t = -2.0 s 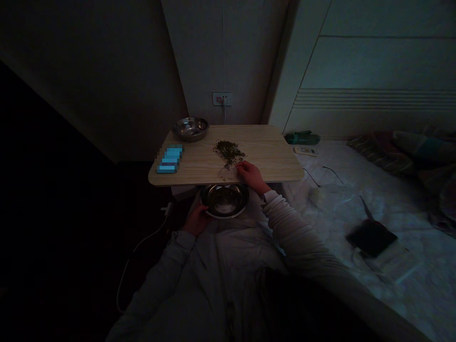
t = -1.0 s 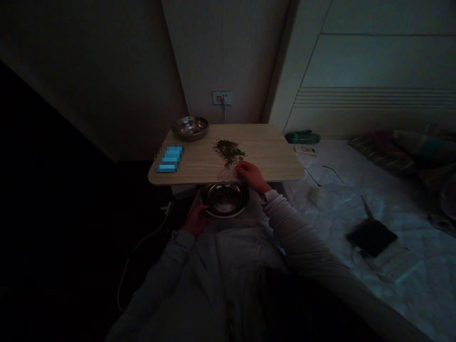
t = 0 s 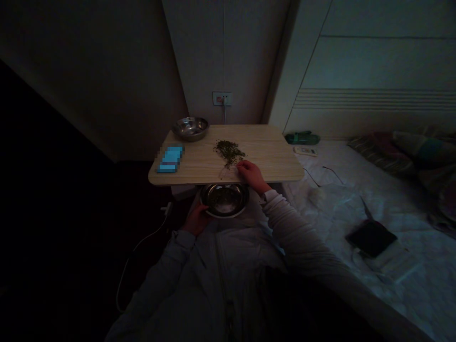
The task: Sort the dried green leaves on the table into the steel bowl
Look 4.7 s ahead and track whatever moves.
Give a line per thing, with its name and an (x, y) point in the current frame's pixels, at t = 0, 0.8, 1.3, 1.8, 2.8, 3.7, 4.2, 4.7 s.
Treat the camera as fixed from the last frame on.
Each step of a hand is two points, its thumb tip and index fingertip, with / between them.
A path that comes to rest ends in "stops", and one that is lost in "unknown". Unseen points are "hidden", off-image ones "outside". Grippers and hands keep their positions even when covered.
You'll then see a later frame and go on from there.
small clear plastic scraper: (229, 172) (242, 164) (220, 175) (237, 173) (249, 176) (250, 162) (251, 154) (250, 153)
right hand: (235, 167)/(234, 169) (246, 162)/(245, 163) (226, 178)/(225, 176) (246, 174)/(244, 173) (260, 183)/(257, 185) (260, 169)/(257, 169) (260, 159)/(257, 160) (259, 154)/(256, 154)

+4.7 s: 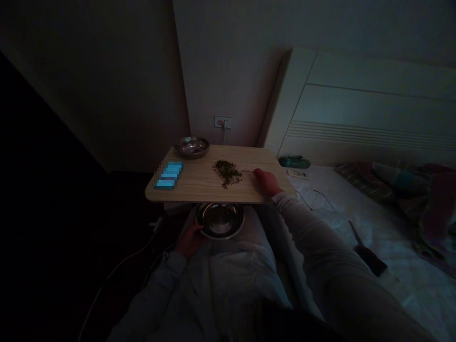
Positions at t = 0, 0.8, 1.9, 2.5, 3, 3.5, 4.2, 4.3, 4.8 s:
small clear plastic scraper: (247, 173) (246, 166) (224, 182) (219, 186) (216, 191) (221, 187) (230, 177) stops
right hand: (255, 175)/(252, 175) (252, 167)/(249, 166) (226, 181)/(228, 181) (225, 185)/(224, 185) (223, 189)/(223, 190) (224, 185)/(226, 187) (235, 179)/(233, 177) stops

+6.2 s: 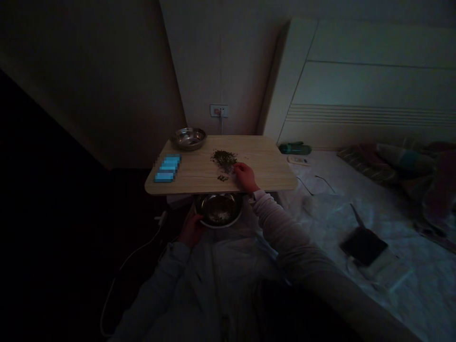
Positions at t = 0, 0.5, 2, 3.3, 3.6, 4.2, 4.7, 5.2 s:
small clear plastic scraper: (227, 167) (224, 172) (220, 178) (219, 180) (219, 181) (219, 181) (218, 183) (220, 178)
right hand: (233, 169)/(230, 168) (230, 170)/(227, 168) (227, 174)/(224, 173) (228, 178)/(223, 176) (226, 178)/(223, 176) (227, 178)/(223, 178) (226, 179)/(222, 179) (227, 177)/(223, 176)

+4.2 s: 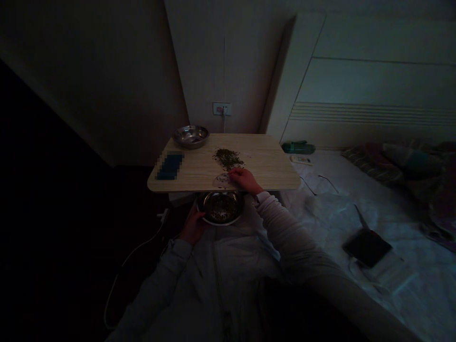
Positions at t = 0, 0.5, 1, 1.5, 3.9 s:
steel bowl: (220, 207) (221, 207) (221, 207) (221, 208) (193, 166)
small clear plastic scraper: (221, 180) (220, 181) (222, 176) (225, 175) (231, 165)
left hand: (207, 213)/(204, 202) (207, 213)/(204, 202) (206, 213)/(204, 200) (206, 213)/(204, 203) (163, 170)/(170, 167)
right hand: (229, 177)/(225, 176) (228, 177)/(224, 178) (229, 175)/(225, 174) (230, 172)/(227, 170) (238, 163)/(238, 166)

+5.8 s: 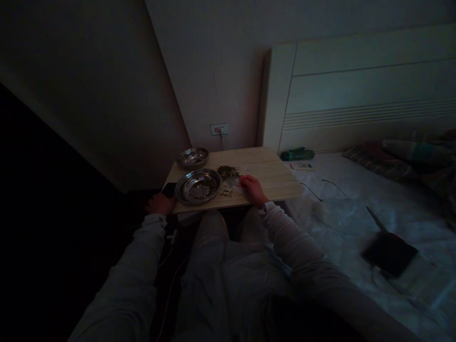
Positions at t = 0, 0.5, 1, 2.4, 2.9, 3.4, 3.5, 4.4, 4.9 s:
steel bowl: (198, 186) (198, 186) (198, 186) (197, 187) (188, 194) (198, 251) (207, 242) (234, 229) (228, 224)
small clear plastic scraper: (232, 182) (232, 182) (231, 182) (239, 174) (239, 174) (240, 174) (240, 174) (239, 177) (237, 179)
left hand: (178, 192)/(163, 197) (166, 192)/(165, 196) (167, 198)/(154, 190) (186, 194)/(183, 192) (178, 210)/(170, 200) (173, 249)/(172, 248) (185, 249)/(185, 247) (221, 239)/(219, 224) (217, 236)/(214, 224)
right hand: (239, 180)/(239, 181) (238, 180)/(239, 181) (238, 179)/(239, 181) (245, 170)/(247, 174) (246, 170)/(248, 174) unknown

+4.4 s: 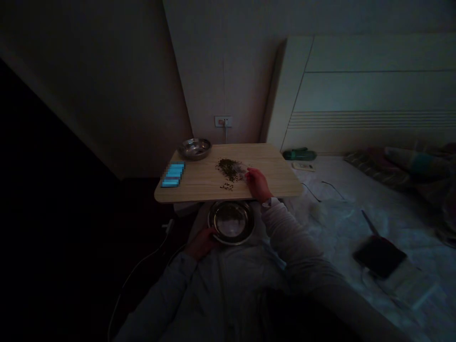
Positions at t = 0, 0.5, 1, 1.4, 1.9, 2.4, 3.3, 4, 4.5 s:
steel bowl: (231, 222) (224, 217) stops
small clear plastic scraper: (240, 171) (238, 173) (229, 180) (227, 183) (226, 184) (226, 185) stops
right hand: (246, 169)/(246, 170) (243, 173)/(241, 172) (236, 179)/(234, 176) (233, 183)/(230, 179) (234, 184)/(229, 180) (234, 184)/(229, 181) (234, 184)/(229, 182) stops

